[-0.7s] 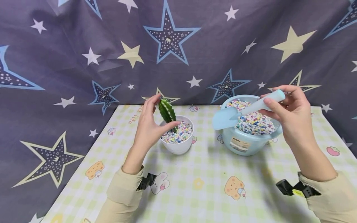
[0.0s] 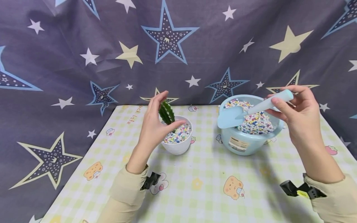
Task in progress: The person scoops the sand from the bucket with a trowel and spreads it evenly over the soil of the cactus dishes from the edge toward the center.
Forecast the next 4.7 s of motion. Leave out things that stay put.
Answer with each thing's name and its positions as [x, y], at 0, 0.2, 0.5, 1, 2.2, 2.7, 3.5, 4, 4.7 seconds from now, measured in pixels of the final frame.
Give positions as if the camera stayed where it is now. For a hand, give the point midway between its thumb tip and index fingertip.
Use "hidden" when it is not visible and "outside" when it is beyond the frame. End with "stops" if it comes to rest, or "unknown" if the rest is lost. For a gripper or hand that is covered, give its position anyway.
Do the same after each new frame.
light blue plastic trowel: [252, 110] [254, 111] [257, 110] [265, 109] [281, 108] [289, 106] [298, 105] [292, 110] [288, 113]
left hand: [171, 106] [175, 106] [180, 105] [191, 108] [212, 116] [218, 117] [224, 118] stops
right hand: [271, 96] [273, 96] [277, 96] [287, 94] [305, 95] [312, 88] [312, 82] [307, 93] [304, 100]

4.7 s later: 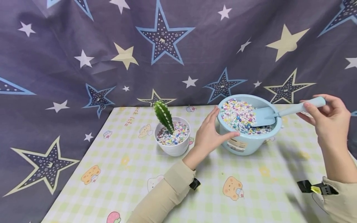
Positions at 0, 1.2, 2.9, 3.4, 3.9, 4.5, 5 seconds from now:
light blue plastic trowel: [286, 113] [267, 110] [272, 111] [270, 110] stops
right hand: [302, 99] [278, 98] [291, 103] stops

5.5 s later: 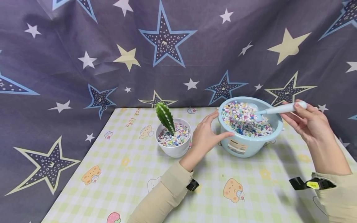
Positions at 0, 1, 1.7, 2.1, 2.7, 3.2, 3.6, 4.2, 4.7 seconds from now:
light blue plastic trowel: [269, 111] [264, 111] [258, 111] [252, 112] [243, 113] [231, 115] [224, 116] [213, 119] [210, 120]
left hand: [221, 121] [218, 126] [214, 130] [197, 125] [155, 104] [143, 111] [153, 122] [160, 130] [161, 132]
right hand: [290, 103] [285, 103] [280, 104] [273, 105] [264, 106] [253, 106] [244, 107] [231, 110] [228, 109]

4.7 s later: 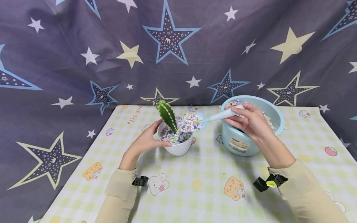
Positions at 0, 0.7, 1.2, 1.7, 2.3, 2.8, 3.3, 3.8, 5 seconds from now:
light blue plastic trowel: [213, 118] [210, 119] [210, 120] [209, 120] [209, 122] stops
right hand: [230, 108] [223, 107] [223, 107] [222, 107] [222, 108] [222, 108] [221, 108] [219, 108] [218, 108]

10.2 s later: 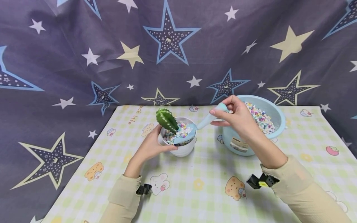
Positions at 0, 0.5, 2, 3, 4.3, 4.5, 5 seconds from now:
right hand: [211, 109] [210, 108] [210, 108] [206, 107] [213, 105] [215, 105] [218, 106]

